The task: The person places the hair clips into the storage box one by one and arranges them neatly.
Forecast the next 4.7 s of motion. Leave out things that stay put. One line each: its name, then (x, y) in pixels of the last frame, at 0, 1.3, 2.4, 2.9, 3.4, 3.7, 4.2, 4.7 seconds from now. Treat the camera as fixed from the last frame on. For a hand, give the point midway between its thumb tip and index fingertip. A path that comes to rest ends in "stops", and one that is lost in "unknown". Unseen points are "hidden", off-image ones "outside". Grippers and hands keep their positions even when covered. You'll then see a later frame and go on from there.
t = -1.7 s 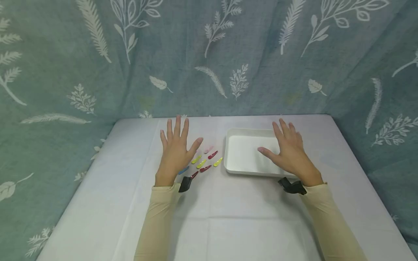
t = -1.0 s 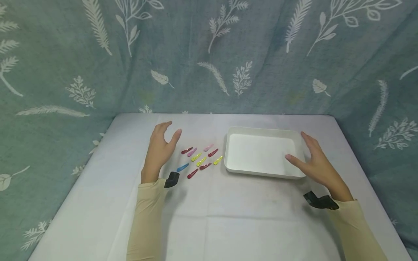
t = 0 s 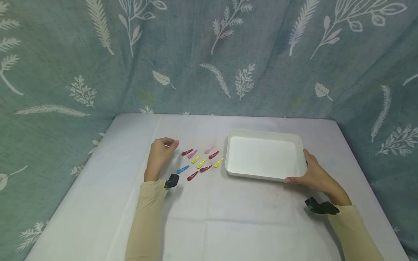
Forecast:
dark red hair clip: (187, 152) (188, 152) (189, 151) (188, 151) (189, 147) (190, 145) (196, 144) (208, 139)
left hand: (169, 142) (175, 154) (175, 153) (175, 150) (176, 147) (177, 145) (184, 143) (194, 139)

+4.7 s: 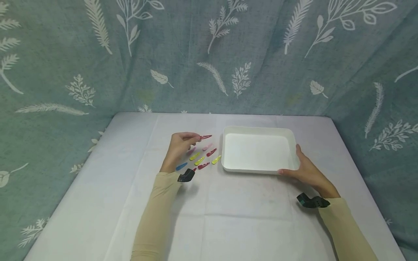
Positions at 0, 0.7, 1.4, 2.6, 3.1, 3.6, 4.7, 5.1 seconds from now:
dark red hair clip: (205, 137) (219, 131) (232, 128) (246, 134) (248, 138) stops
left hand: (192, 137) (206, 131) (219, 127) (232, 133) (235, 137) stops

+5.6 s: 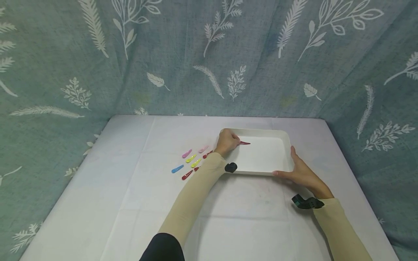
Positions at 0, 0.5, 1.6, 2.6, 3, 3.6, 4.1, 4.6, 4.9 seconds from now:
left hand: (231, 141) (232, 140) (208, 130) (177, 136) (177, 144) (175, 152) (176, 156) stops

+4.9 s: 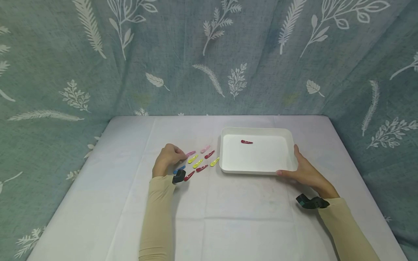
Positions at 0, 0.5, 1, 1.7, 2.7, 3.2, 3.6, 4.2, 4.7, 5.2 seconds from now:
purplish pink hair clip: (190, 154) (191, 153) (193, 149) (201, 146) (226, 139) (235, 138) (240, 139) (245, 141) (246, 143) (247, 145)
left hand: (177, 157) (179, 153) (180, 149) (189, 144) (213, 137) (222, 137) (227, 138) (233, 140) (235, 143) (235, 144)

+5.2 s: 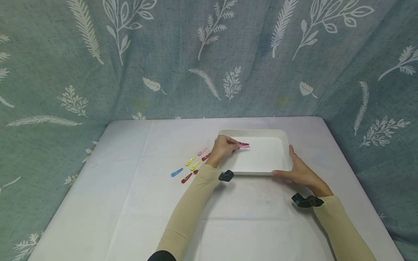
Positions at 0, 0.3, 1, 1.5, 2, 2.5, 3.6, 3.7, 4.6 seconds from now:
left hand: (231, 146) (231, 146) (230, 147) (230, 147) (230, 147) (230, 146) (208, 133) (205, 133) (186, 139)

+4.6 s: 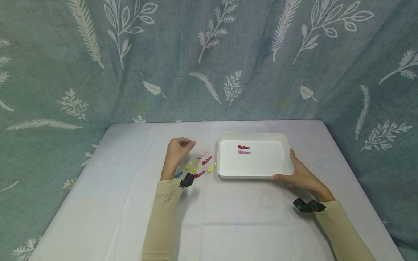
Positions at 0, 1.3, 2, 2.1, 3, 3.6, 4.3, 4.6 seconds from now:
pale pink hair clip: (202, 155) (203, 155) (203, 154) (203, 154) (204, 151) (208, 148) (222, 147) (228, 147)
left hand: (187, 143) (190, 156) (191, 157) (191, 156) (191, 150) (196, 147) (210, 145) (216, 145)

